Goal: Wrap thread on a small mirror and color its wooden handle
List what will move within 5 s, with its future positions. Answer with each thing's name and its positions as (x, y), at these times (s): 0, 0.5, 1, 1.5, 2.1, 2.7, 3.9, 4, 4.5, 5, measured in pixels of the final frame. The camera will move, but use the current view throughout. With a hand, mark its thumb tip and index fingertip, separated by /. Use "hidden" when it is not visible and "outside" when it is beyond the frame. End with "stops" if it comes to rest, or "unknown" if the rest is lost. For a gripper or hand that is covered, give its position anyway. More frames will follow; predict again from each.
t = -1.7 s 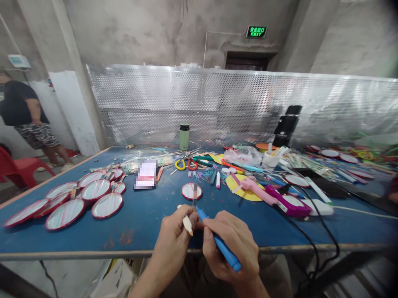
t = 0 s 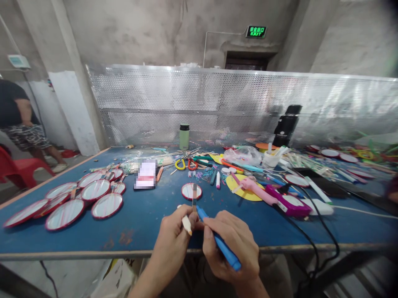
blue marker: (218, 238) (219, 238) (219, 238) (220, 239) (220, 239) (219, 239) (263, 182) (246, 175) hidden hidden
right hand: (211, 226)/(206, 225) (211, 226)/(206, 224) (212, 226)/(207, 224) (212, 226)/(207, 225) (212, 226)/(206, 224) (211, 227)/(206, 225) (269, 189)/(250, 177) (250, 179)/(237, 173) (237, 177)/(226, 175) (234, 176)/(235, 170)

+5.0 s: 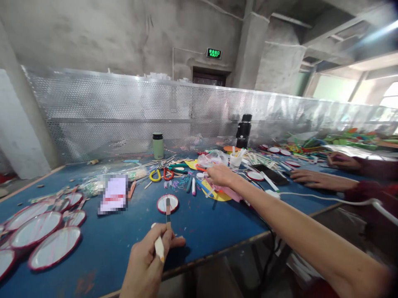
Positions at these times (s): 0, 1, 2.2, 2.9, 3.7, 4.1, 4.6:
pink-purple marker: hidden hidden (201, 229) (189, 239) stops
left hand: (174, 230)/(176, 241) (174, 228)/(176, 241) (168, 226)/(173, 238) (167, 228)/(172, 240) stops

